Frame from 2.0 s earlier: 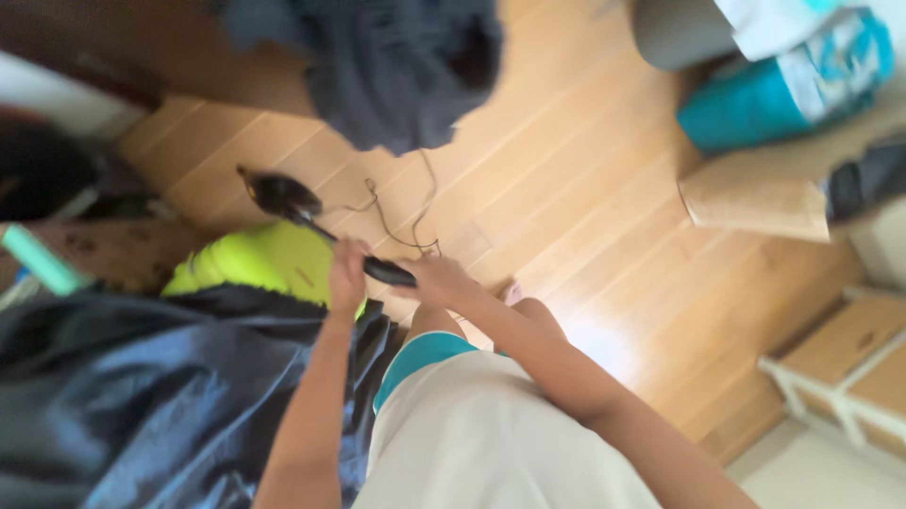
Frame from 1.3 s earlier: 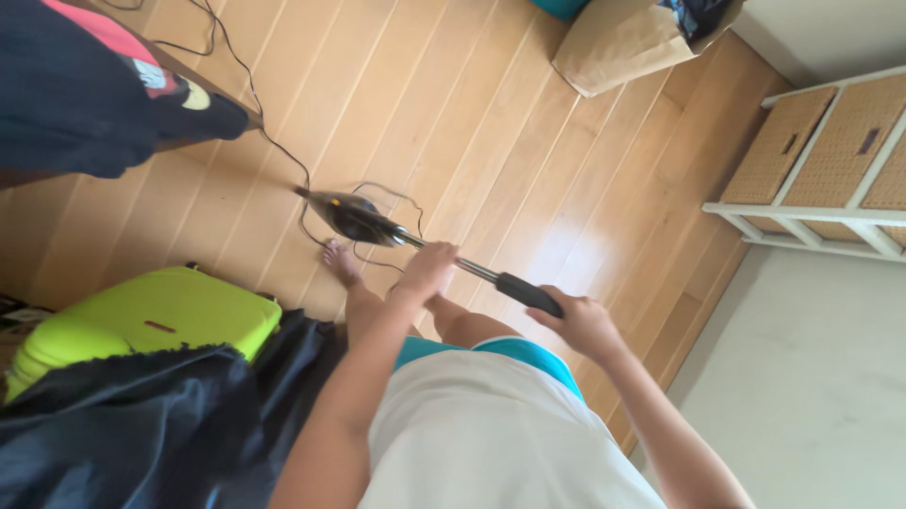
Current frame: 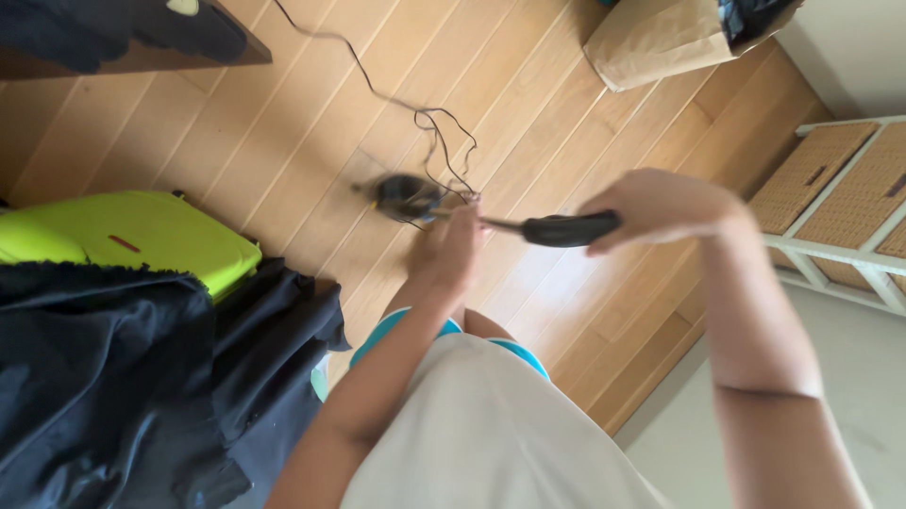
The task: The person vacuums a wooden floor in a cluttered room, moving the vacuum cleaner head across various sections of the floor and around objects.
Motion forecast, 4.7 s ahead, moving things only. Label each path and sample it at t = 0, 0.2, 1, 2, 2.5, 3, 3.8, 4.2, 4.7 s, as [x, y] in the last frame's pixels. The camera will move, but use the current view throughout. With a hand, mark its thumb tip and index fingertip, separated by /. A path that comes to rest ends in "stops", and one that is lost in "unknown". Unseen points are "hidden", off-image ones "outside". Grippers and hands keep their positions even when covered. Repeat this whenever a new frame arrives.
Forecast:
black corded stick vacuum cleaner: [411, 199] [367, 229] [515, 162] outside outside outside outside outside outside
left hand: [485, 223]/[486, 213] [439, 249]/[432, 237] [592, 250]/[593, 248] [436, 4]/outside outside outside outside outside outside
right hand: [588, 259]/[587, 241] [526, 271]/[523, 250] [696, 368]/[702, 346] [494, 17]/[502, 13] outside outside outside outside outside

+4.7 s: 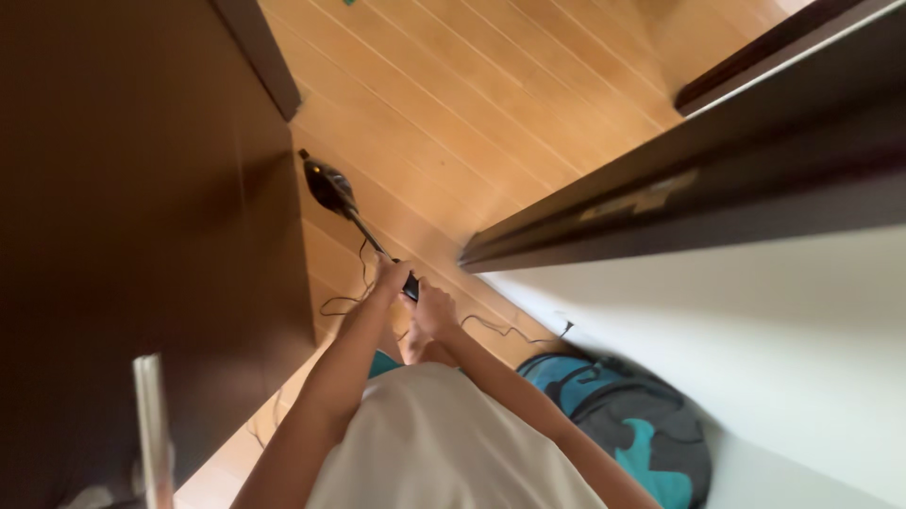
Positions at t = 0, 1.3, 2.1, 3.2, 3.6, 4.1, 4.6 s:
black corded stick vacuum cleaner: [331, 189] [311, 45] [353, 47] [387, 93] [385, 92] [422, 77] [465, 80]
left hand: [416, 265]/[395, 252] [408, 140]/[369, 115] [437, 148]/[436, 149] [465, 192]/[458, 207] [447, 222]/[443, 223] [460, 200]/[457, 201] [460, 185]/[464, 180]
right hand: [404, 297]/[423, 293] [389, 154]/[408, 155] [417, 153]/[439, 163] [438, 198]/[462, 203] [424, 201]/[443, 206] [433, 193]/[448, 208] [458, 189]/[472, 207]

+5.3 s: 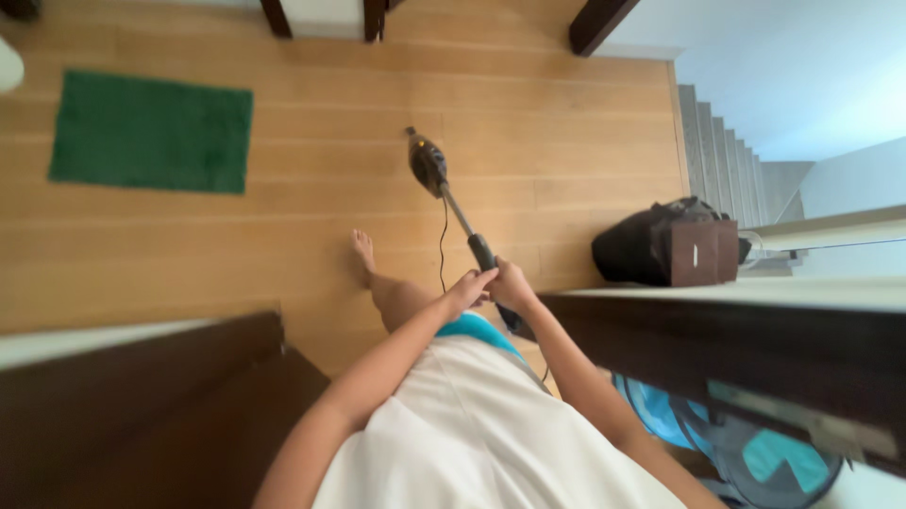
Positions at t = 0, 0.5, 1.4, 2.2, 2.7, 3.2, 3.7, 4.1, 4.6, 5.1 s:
black corded stick vacuum cleaner: [429, 167] [361, 45] outside outside outside outside outside outside outside outside
left hand: [494, 272]/[496, 283] [407, 170]/[412, 180] [262, 83]/[262, 93] [200, 134]/[192, 142] [162, 90]/[154, 105] [139, 51]/[135, 51] [148, 38]/[143, 42] [263, 26]/[282, 20] [393, 20]/[403, 17] [494, 12]/[498, 10]
right hand: [484, 277]/[489, 273] [399, 168]/[411, 166] [158, 52]/[176, 55] [33, 64]/[66, 78] [7, 5]/[40, 28] outside outside/[77, 2] outside outside outside/[487, 0]

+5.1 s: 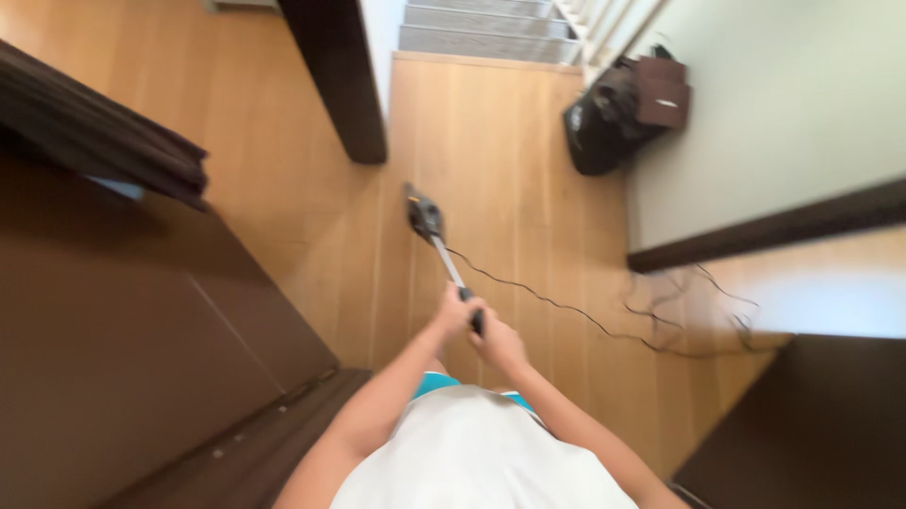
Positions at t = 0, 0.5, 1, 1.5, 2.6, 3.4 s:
black corded stick vacuum cleaner: [425, 219] [425, 142] [426, 99] [453, 128] [472, 208] [473, 186]
left hand: [483, 301]/[467, 292] [480, 215]/[468, 216] [465, 174]/[471, 181] [475, 184]/[478, 193] [491, 234]/[461, 224] [482, 227]/[459, 246]
right hand: [473, 333]/[483, 312] [468, 240]/[483, 233] [475, 180]/[486, 175] [549, 220]/[555, 215] [630, 353]/[635, 352] [629, 304]/[633, 306]

